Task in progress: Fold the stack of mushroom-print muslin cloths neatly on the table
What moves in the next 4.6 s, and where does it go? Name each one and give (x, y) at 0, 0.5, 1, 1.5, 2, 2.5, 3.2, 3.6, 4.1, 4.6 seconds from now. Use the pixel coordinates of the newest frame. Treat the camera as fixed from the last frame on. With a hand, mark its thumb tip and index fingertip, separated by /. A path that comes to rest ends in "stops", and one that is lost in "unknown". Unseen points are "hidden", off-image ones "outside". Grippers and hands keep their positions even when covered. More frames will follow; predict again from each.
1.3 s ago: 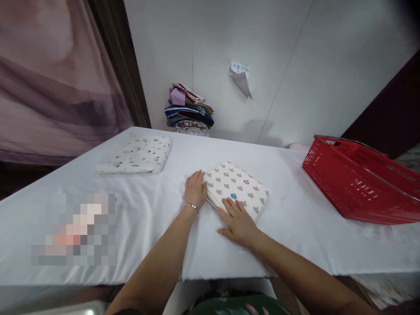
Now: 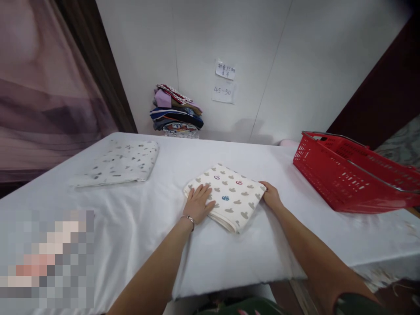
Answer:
folded cream muslin cloth stack with mushroom print: (226, 194) (227, 196) (226, 196) (225, 197) (226, 197) (227, 197) (228, 197) (228, 196) (226, 182) (226, 181)
left hand: (213, 201)/(212, 189) (213, 202)/(213, 190) (213, 203)/(212, 190) (214, 203)/(213, 190) (214, 203)/(213, 190) (214, 202)/(213, 190) (196, 189)/(186, 183) unknown
right hand: (261, 191)/(257, 183) (261, 193)/(256, 185) (233, 188)/(234, 178) (214, 177)/(215, 167) (213, 178)/(214, 170) (248, 185)/(248, 181) (256, 190)/(257, 185) (254, 195)/(256, 185) (250, 177)/(253, 172) (251, 188)/(252, 183)

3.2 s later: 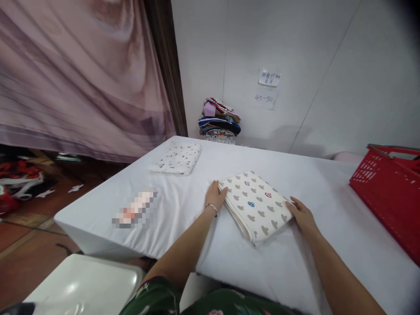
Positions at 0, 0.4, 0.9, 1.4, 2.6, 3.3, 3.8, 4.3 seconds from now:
folded cream muslin cloth stack with mushroom print: (254, 203) (255, 202) (254, 188) (254, 186) (253, 183) (254, 184) (253, 185) (259, 187)
right hand: (287, 203)/(290, 198) (284, 208)/(288, 199) (282, 188)/(288, 184) (281, 200)/(284, 195) (279, 194)/(277, 193) (277, 205)/(275, 192) (277, 201)/(281, 192) (290, 200)/(297, 190)

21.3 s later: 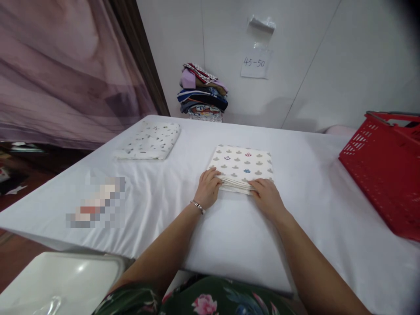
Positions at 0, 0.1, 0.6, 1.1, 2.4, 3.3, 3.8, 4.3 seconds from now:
left hand: (218, 183)/(222, 185) (219, 183)/(222, 185) (227, 185)/(230, 185) (228, 187)/(230, 188) (226, 184)/(229, 184) (232, 187)/(234, 186) (230, 187)/(231, 188) (227, 187)/(233, 178)

